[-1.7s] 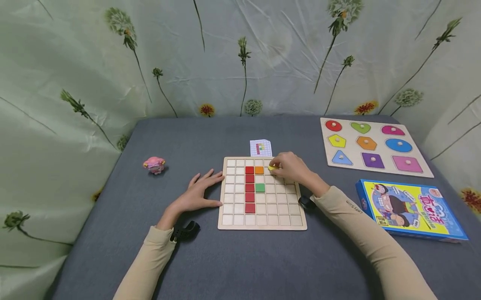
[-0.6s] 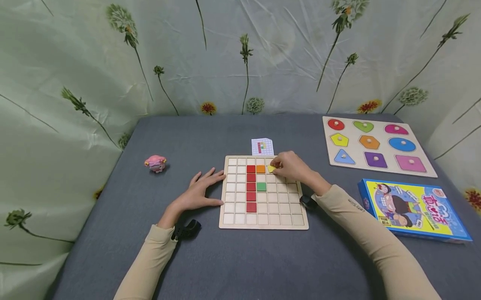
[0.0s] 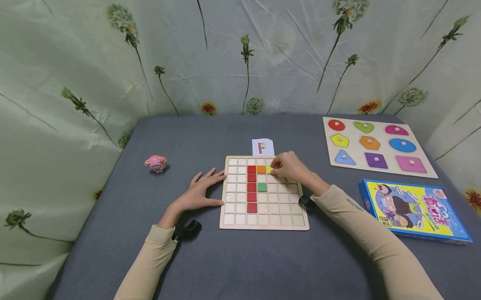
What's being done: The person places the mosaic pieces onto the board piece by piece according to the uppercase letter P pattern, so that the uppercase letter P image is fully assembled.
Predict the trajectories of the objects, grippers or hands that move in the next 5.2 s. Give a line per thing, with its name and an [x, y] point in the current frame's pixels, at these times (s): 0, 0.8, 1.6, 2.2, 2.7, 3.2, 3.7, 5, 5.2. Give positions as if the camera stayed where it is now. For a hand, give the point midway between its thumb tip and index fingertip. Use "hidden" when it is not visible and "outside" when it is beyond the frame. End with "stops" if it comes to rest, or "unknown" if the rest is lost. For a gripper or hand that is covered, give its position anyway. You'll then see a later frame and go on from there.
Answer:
yellow square mosaic tile: hidden [321, 189] [321, 189] [320, 188] [319, 188] [315, 186] [311, 183] [291, 178] [288, 177]
right hand: [269, 171] [287, 170] [311, 178] [321, 185] [319, 190] [315, 188] [311, 186] [290, 180] [286, 179]

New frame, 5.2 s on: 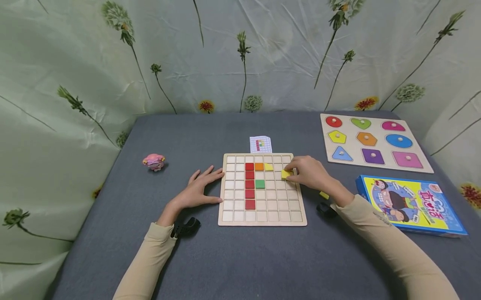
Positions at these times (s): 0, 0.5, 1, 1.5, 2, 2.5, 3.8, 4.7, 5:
yellow square mosaic tile: [286, 174] [278, 174] [274, 175] [272, 175] stops
right hand: [284, 176] [276, 175] [273, 176] [270, 177] [268, 176] [269, 176] [289, 171] [319, 185] [323, 191]

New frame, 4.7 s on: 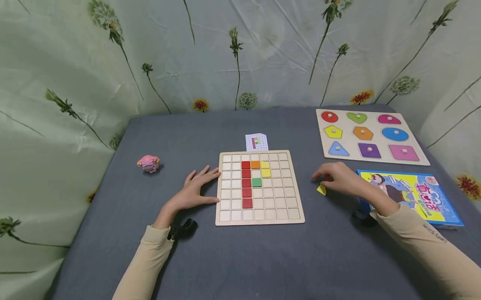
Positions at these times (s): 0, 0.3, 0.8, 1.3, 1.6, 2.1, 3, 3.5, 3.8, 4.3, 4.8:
yellow square mosaic tile: [322, 190] [322, 190] [321, 191] [321, 191] [319, 190] [308, 185] [284, 180] [276, 180] [272, 181] [267, 181] [265, 182]
right hand: [316, 182] [319, 188] [318, 194] [317, 194] [315, 193] [304, 189] [280, 184] [272, 183] [268, 183] [263, 185] [261, 185]

